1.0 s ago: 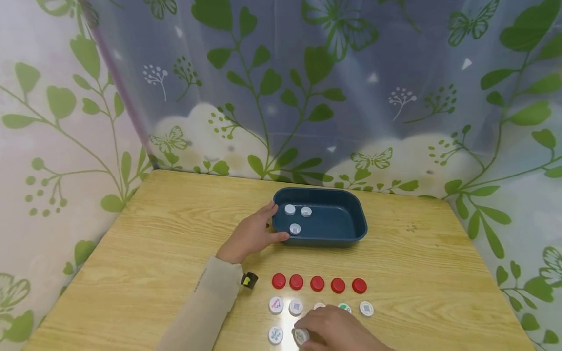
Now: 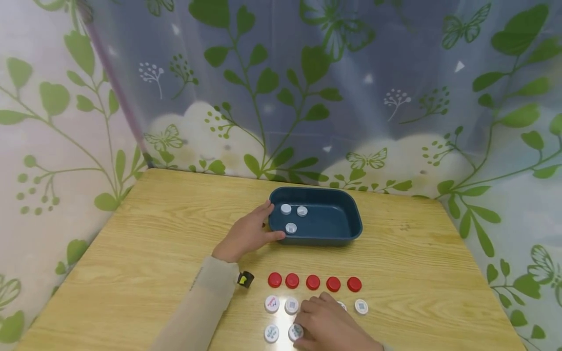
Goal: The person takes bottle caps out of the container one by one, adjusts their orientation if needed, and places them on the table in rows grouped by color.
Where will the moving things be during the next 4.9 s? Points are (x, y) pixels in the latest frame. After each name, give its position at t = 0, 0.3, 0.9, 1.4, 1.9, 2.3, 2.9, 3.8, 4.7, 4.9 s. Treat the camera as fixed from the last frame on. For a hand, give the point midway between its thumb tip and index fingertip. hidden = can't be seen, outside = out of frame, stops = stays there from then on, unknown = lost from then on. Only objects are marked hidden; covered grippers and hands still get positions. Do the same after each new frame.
white bottle cap with QR code: (302, 211) (302, 211) (302, 211) (301, 213) (316, 216) (331, 219) (331, 218) (328, 286) (322, 335) (321, 335)
right hand: (295, 330) (291, 330) (311, 214) (299, 215) (309, 213) (323, 217) (323, 219) (320, 281) (315, 330) (314, 331)

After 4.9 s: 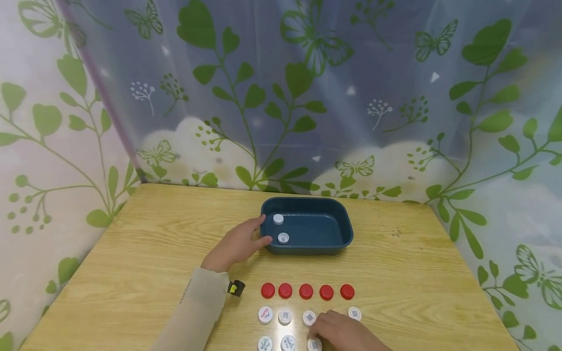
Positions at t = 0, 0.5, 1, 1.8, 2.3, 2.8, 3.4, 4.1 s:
white bottle cap with gray print: (283, 237) (283, 237) (283, 237) (283, 237) (288, 241) (324, 225) (326, 219) (352, 318)
right hand: (307, 340) (308, 341) (319, 312) (284, 230) (288, 240) (317, 224) (321, 219) (342, 313)

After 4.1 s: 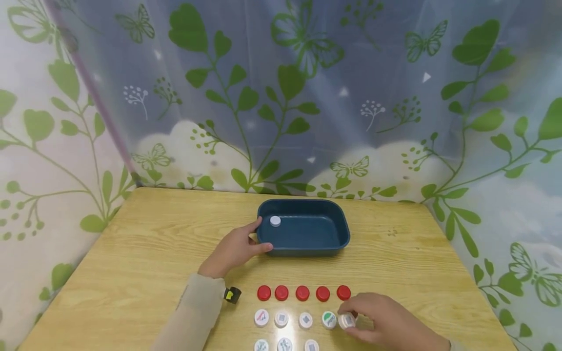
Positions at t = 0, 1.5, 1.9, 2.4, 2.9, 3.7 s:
white bottle cap with gray print: (347, 320) (337, 346) (336, 347) (336, 344) (336, 344) hidden
right hand: (337, 315) (325, 346) (323, 346) (311, 276) (282, 219) unknown

